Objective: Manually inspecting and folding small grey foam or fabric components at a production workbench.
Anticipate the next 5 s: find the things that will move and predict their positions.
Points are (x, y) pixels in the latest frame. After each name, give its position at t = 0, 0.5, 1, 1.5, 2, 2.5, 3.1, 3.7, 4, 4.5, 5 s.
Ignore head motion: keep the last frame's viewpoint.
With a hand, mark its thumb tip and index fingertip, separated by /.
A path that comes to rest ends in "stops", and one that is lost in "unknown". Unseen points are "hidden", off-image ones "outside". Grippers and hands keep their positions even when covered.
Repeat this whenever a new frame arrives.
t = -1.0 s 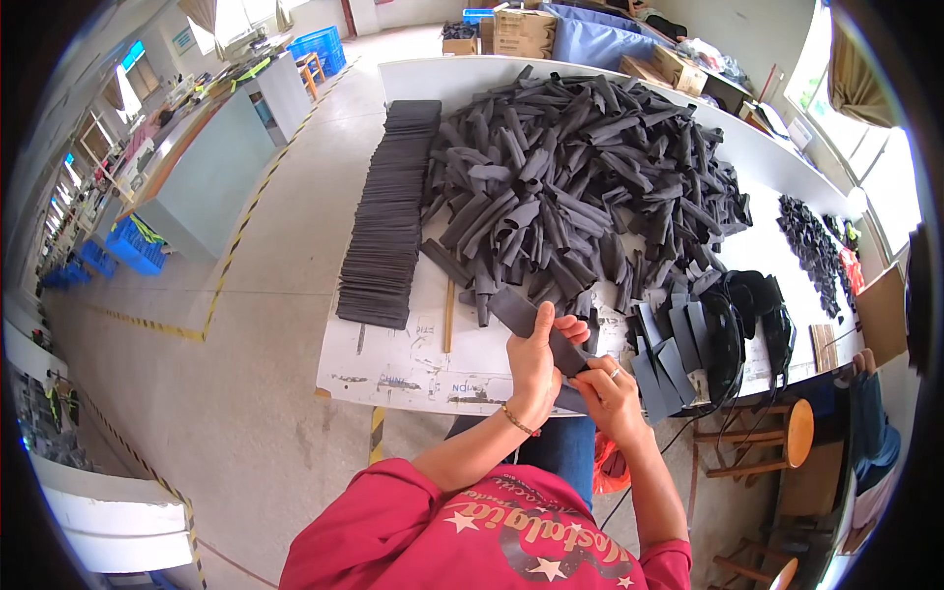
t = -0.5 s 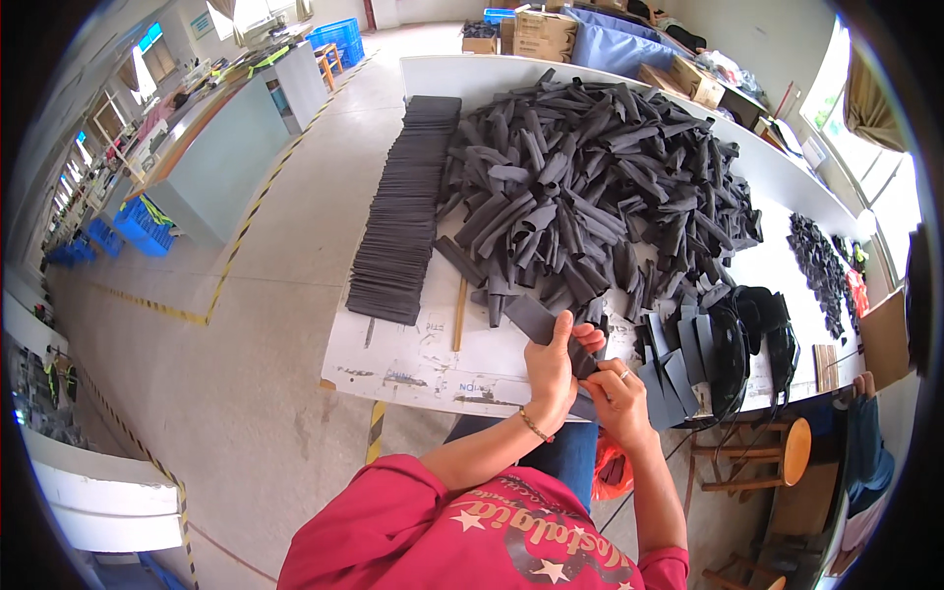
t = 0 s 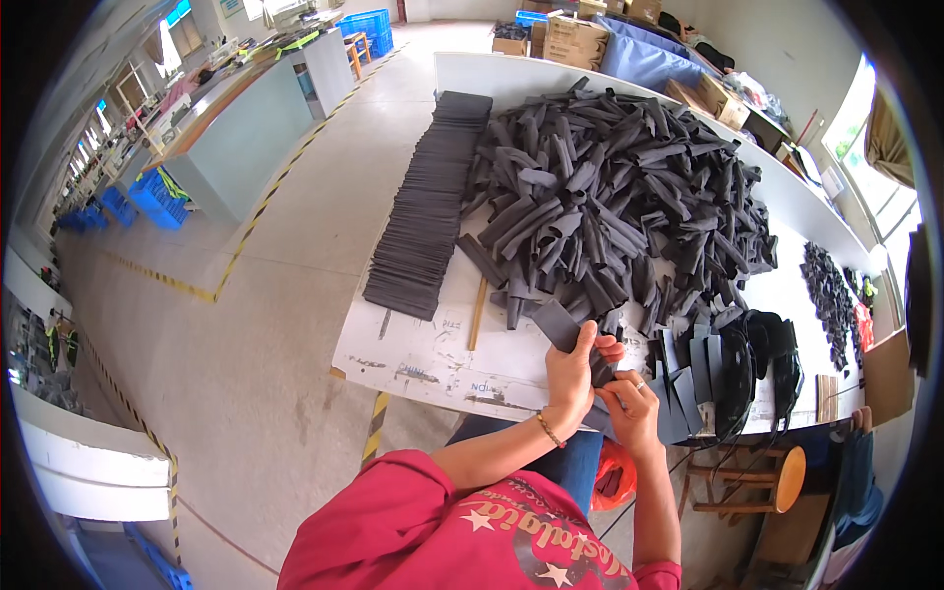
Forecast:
grey fabric sleeve: (572, 339) (573, 340) (577, 351) (603, 371) (603, 384) (597, 415) (601, 402) (596, 408) (586, 404) stops
grey fabric sleeve: hidden (619, 349) (619, 349) (619, 349) (619, 349) (619, 349) (619, 349) (619, 349) (613, 346) (623, 329) (587, 319)
flat dark plastic insert strip: hidden hidden hidden hidden hidden (666, 408) (666, 408) (666, 408) (666, 408) (665, 415) (650, 396)
left hand: (590, 321)/(604, 339) (581, 308)/(596, 325) (564, 312)/(577, 315) (579, 327)/(581, 329) (578, 339)/(588, 345) (582, 385)/(575, 384) (588, 365)/(582, 361) (593, 351)/(588, 349) (613, 352)/(596, 347) (614, 329)/(620, 326) (578, 322)/(579, 319)
right hand: (601, 395)/(610, 389) (609, 381)/(610, 388) (620, 379)/(625, 382) (647, 386)/(649, 389) (646, 403)/(653, 404) (636, 422)/(637, 426) (639, 410)/(645, 409) (641, 418)/(649, 424) (681, 405)/(693, 399) (681, 401)/(687, 396) (633, 409)/(653, 392)

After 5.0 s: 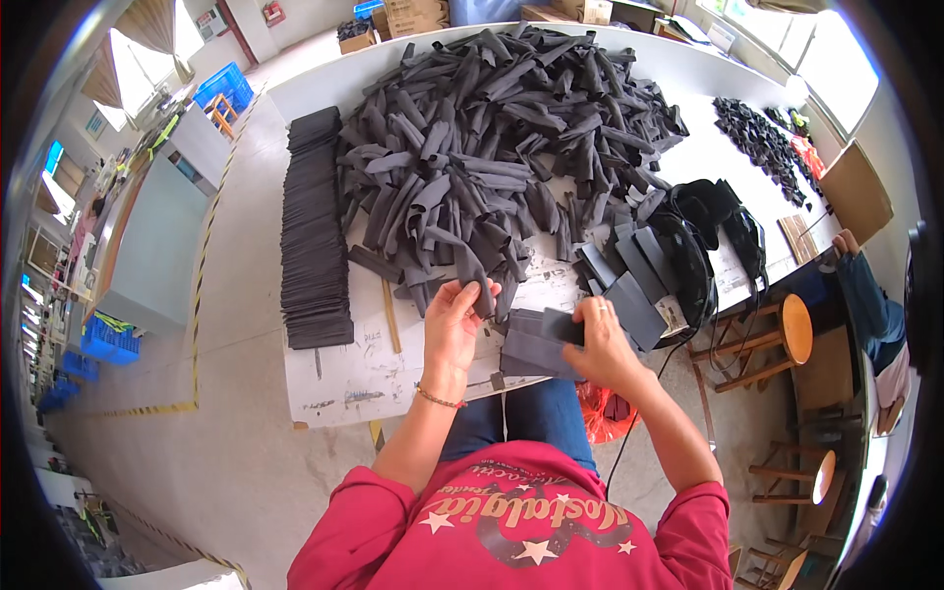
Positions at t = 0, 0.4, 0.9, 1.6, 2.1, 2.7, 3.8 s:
grey fabric sleeve: (474, 279) (477, 291) (494, 296) (505, 303) (491, 302) (483, 308) (446, 298)
flat dark plastic insert strip: (569, 329) (554, 340) (550, 328) (553, 324) (532, 327) (506, 329) (460, 310)
left hand: (471, 285)/(472, 280) (477, 292)/(476, 280) (490, 297)/(499, 290) (500, 302)/(513, 293) (513, 303)/(504, 282) (510, 298)/(527, 286) (461, 277)/(480, 261)
right hand: (574, 342)/(586, 317) (543, 360)/(550, 321) (545, 339)/(547, 321) (554, 334)/(553, 315) (536, 338)/(545, 301) (521, 346)/(528, 325) (530, 345)/(535, 337)

